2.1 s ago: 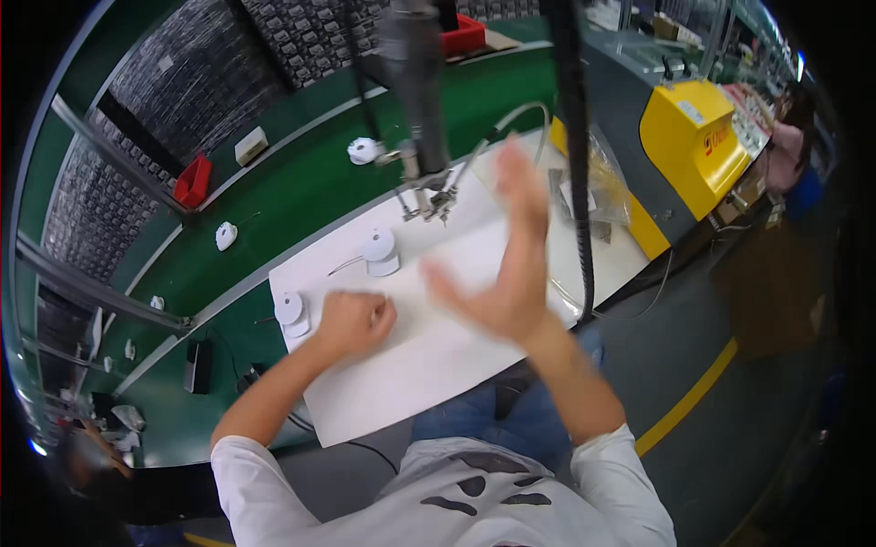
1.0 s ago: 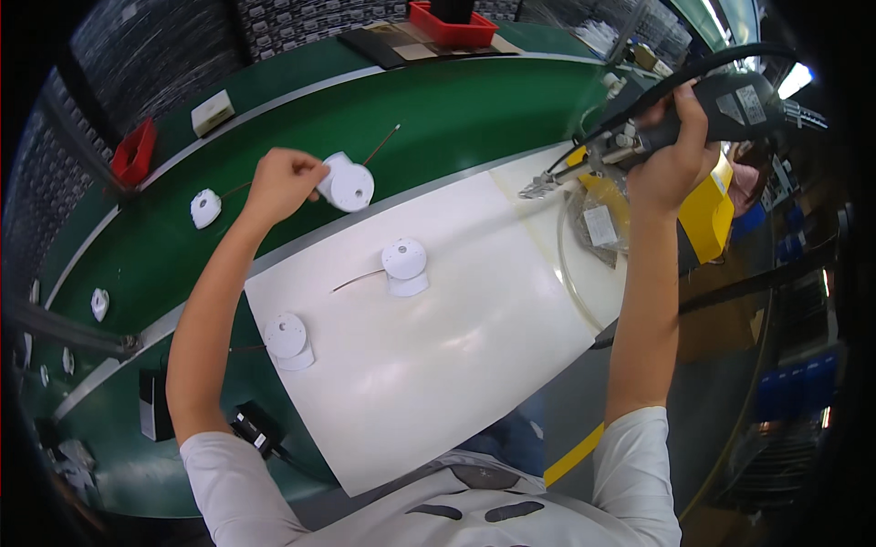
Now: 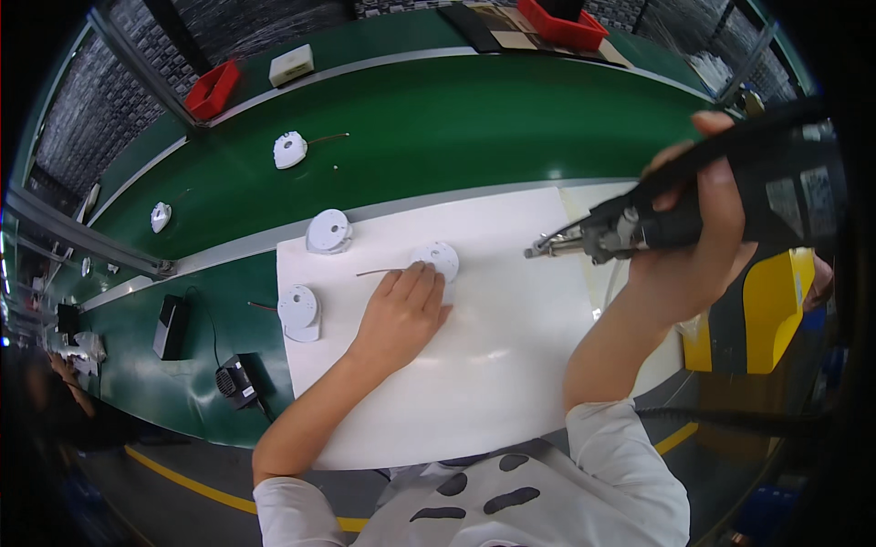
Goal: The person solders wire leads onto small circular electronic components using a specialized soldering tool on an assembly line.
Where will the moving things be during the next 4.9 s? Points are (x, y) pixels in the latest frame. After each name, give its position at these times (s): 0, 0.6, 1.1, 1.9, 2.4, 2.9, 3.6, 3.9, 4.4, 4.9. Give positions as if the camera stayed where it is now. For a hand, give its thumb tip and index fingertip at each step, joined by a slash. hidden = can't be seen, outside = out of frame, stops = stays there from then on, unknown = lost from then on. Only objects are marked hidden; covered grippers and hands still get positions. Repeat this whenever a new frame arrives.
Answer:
black corded assembly tool: (705, 212) (675, 219) (622, 193) (609, 183) (605, 172) (688, 198) (630, 159) (610, 146) (713, 204) (702, 183)
white round component with wire: (435, 265) (469, 277) (466, 271) (465, 266) (462, 262) (489, 281) (488, 273) (485, 269) (478, 162) (498, 87)
white round component with wire: (289, 149) (289, 149) (289, 149) (289, 149) (289, 149) (289, 149) (289, 149) (289, 149) (289, 149) (448, 72)
left hand: (444, 306)/(441, 276) (473, 316)/(481, 289) (470, 310)/(478, 285) (469, 304)/(477, 281) (466, 300)/(473, 277) (475, 319)/(487, 298) (468, 310)/(483, 287) (465, 304)/(478, 283) (474, 204)/(481, 173) (437, 94)/(433, 90)
right hand: (713, 154)/(701, 106) (672, 167)/(660, 124) (615, 141)/(593, 113) (644, 145)/(594, 84) (541, 157)/(524, 114) (683, 143)/(677, 107) (611, 126)/(593, 93) (586, 121)/(572, 87) (777, 195)/(750, 133) (743, 163)/(728, 133)

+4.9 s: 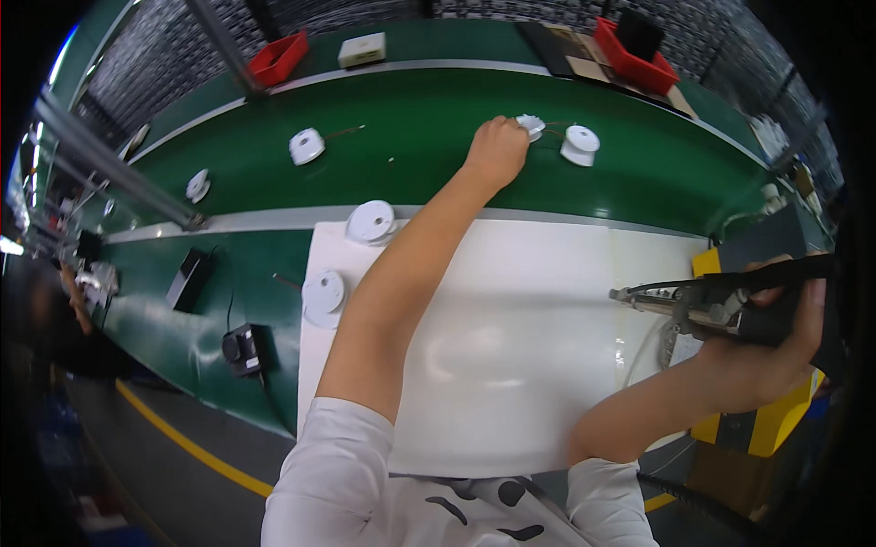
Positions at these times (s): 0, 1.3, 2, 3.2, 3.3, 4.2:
black corded assembly tool: (760, 308) (692, 271) (689, 275) (698, 285) (691, 284) (763, 335)
white round component with wire: (528, 129) (512, 307) (510, 305) (532, 331) (531, 332) (623, 179)
white round component with wire: (307, 145) (307, 145) (307, 145) (307, 145) (307, 145) (456, 143)
left hand: (519, 143)/(515, 138) (513, 344)/(520, 322) (514, 344)/(519, 325) (513, 359)/(531, 343) (513, 359)/(532, 344) (481, 163)/(480, 129)
right hand: (806, 292)/(799, 250) (669, 227)/(664, 180) (676, 251)/(673, 201) (695, 229)/(677, 188) (681, 245)/(669, 193) (818, 307)/(799, 277)

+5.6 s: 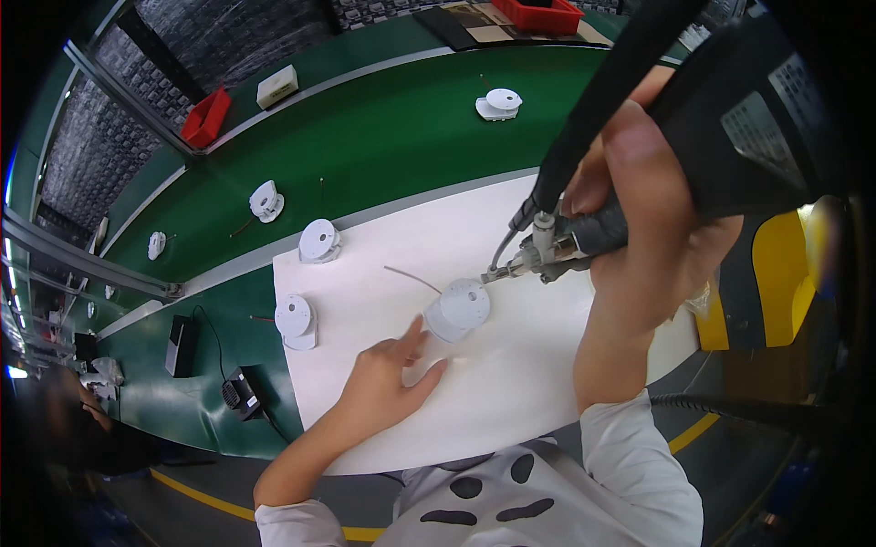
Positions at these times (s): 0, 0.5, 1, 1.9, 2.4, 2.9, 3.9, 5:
black corded assembly tool: (664, 185) (617, 172) (574, 169) (636, 190) (581, 185) (580, 183) (586, 181) (724, 193)
white round component with wire: (458, 309) (433, 290) (413, 274) (434, 302) (432, 303) (425, 303) (428, 303) (361, 135)
left hand: (437, 361)/(416, 313) (485, 319)/(490, 296) (484, 316)/(487, 293) (485, 324)/(497, 310) (482, 325)/(497, 310) (484, 322)/(499, 309) (487, 323)/(502, 308) (405, 158)/(379, 131)
right hand: (627, 122)/(618, 77) (569, 127)/(571, 84) (527, 141)/(525, 101) (606, 129)/(605, 92) (534, 147)/(542, 102) (534, 143)/(537, 100) (540, 136)/(543, 95) (716, 127)/(714, 107)

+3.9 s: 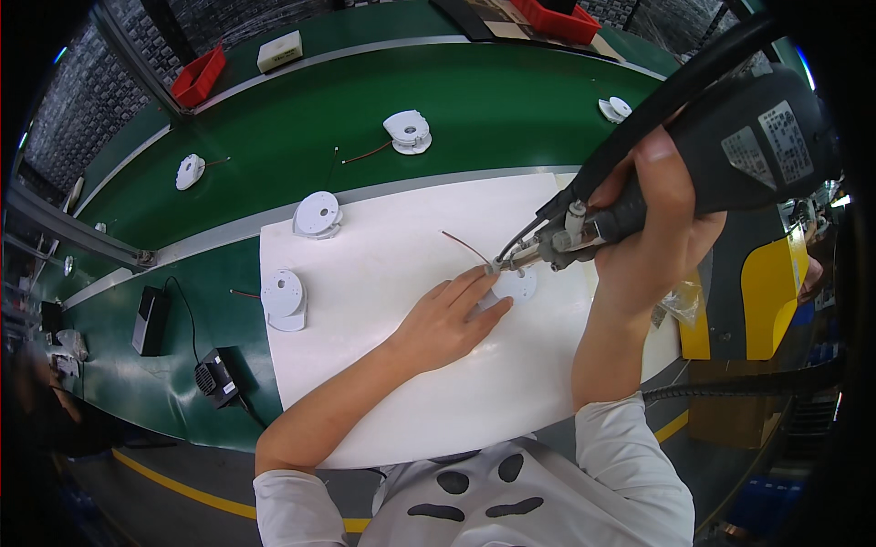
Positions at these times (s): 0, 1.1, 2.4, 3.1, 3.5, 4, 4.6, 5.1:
black corded assembly tool: (668, 185) (755, 215) (710, 184) (659, 164) (715, 201) (682, 192) (661, 186) (732, 237)
white round component with wire: (512, 284) (399, 99) (593, 104) stops
white round component with wire: (408, 131) (408, 131) (545, 249) (516, 241) (542, 267) (535, 264) (531, 265) (523, 177)
left hand: (490, 315)/(509, 301) (414, 138)/(392, 107) (496, 301)/(506, 273) (492, 304)/(502, 279) (500, 321)/(512, 303) (499, 319)/(510, 301) (499, 318)/(510, 302) (477, 249)/(470, 195)
right hand: (643, 137)/(635, 100) (758, 162)/(753, 144) (676, 149)/(677, 107) (622, 134)/(625, 111) (704, 148)/(698, 116) (648, 158)/(648, 116) (624, 156)/(622, 123) (758, 197)/(752, 167)

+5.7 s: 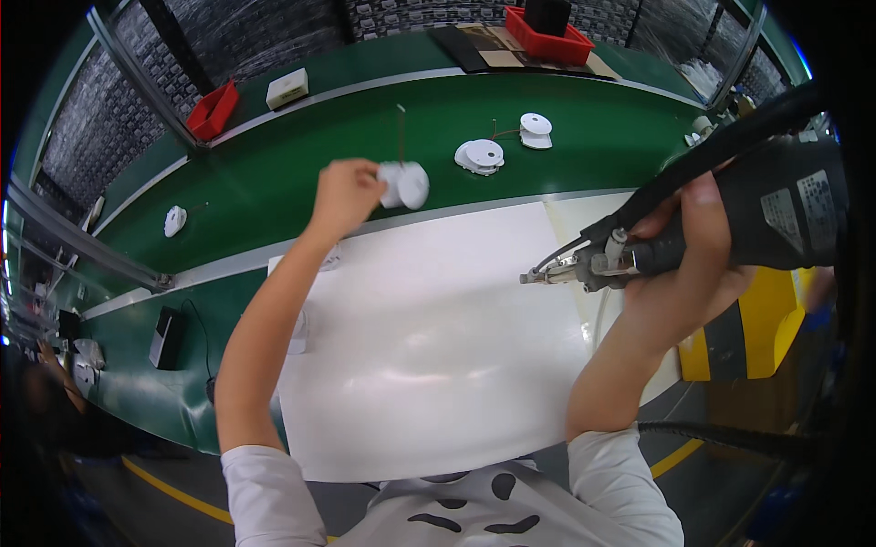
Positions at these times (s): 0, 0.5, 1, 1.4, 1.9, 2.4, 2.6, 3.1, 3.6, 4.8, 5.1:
black corded assembly tool: (712, 230) (647, 231) (638, 226) (610, 222) (604, 213) (634, 234) (614, 234) (608, 234) (588, 234) (665, 251) (641, 252)
white round component with wire: (328, 257) (328, 257) (328, 257) (328, 257) (328, 257) (328, 257) (328, 257) (328, 257) (328, 257) (436, 321) (444, 315)
white round component with wire: (402, 185) (433, 293) (444, 290) (432, 283) (427, 292) (458, 308) (457, 308) (455, 312) (447, 316) (541, 196) (541, 196)
left hand: (382, 187)/(380, 180) (435, 320)/(443, 288) (480, 341)/(483, 313) (478, 336)/(479, 311) (476, 335)/(478, 311) (476, 348)/(494, 327) (474, 350)/(494, 328) (480, 350)/(496, 329) (473, 351)/(494, 329) (451, 339)/(424, 267) (436, 351)/(456, 330)
right hand: (690, 167)/(689, 144) (618, 173)/(612, 129) (588, 181)/(588, 140) (565, 203)/(567, 160) (565, 188)/(578, 150) (604, 181)/(607, 137) (573, 186)/(579, 147) (558, 195)/(568, 149) (537, 206)/(548, 167) (639, 201)/(638, 158) (584, 210)/(596, 160)

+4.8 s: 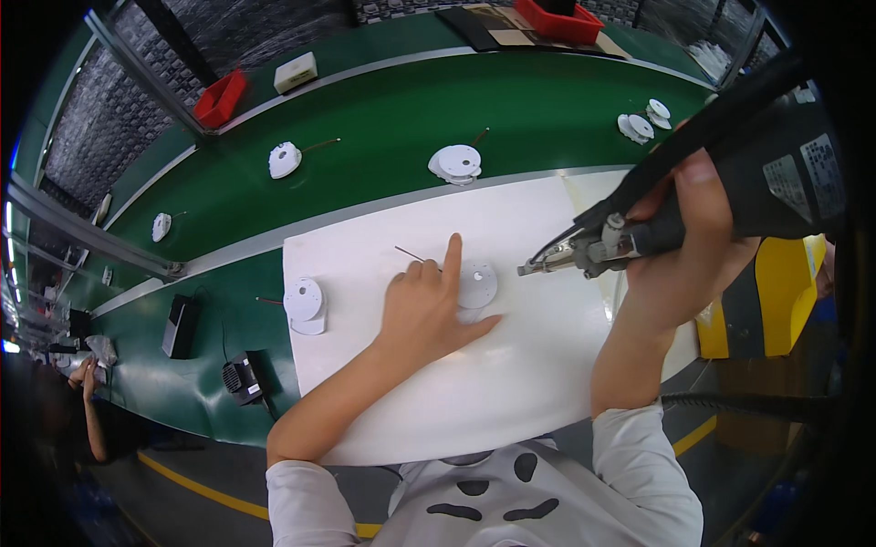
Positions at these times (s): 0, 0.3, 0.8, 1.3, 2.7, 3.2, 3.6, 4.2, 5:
black corded assembly tool: (705, 205) (684, 205) (651, 200) (681, 208) (674, 212) (739, 220) (724, 222) (663, 223) (626, 198)
white round component with wire: (472, 287) (483, 279) (479, 274) (492, 283) (486, 300) (462, 143) stops
white round component with wire: (285, 160) (285, 160) (285, 160) (285, 160) (285, 160) (381, 121) (416, 184) (464, 309) (452, 258)
left hand: (476, 314)/(448, 241) (461, 327)/(482, 305) (490, 322)/(503, 296) (496, 331)/(505, 305) (482, 326)/(500, 308) (379, 144)/(379, 130) (385, 191)/(379, 179) (466, 332)/(483, 308) (489, 317)/(497, 294)
right hand: (681, 155)/(673, 118) (631, 162)/(636, 118) (596, 163)/(600, 112) (643, 167)/(640, 122) (644, 175)/(646, 131) (734, 162)/(725, 125) (709, 156)/(704, 128) (621, 181)/(621, 128) (579, 158)/(590, 122)

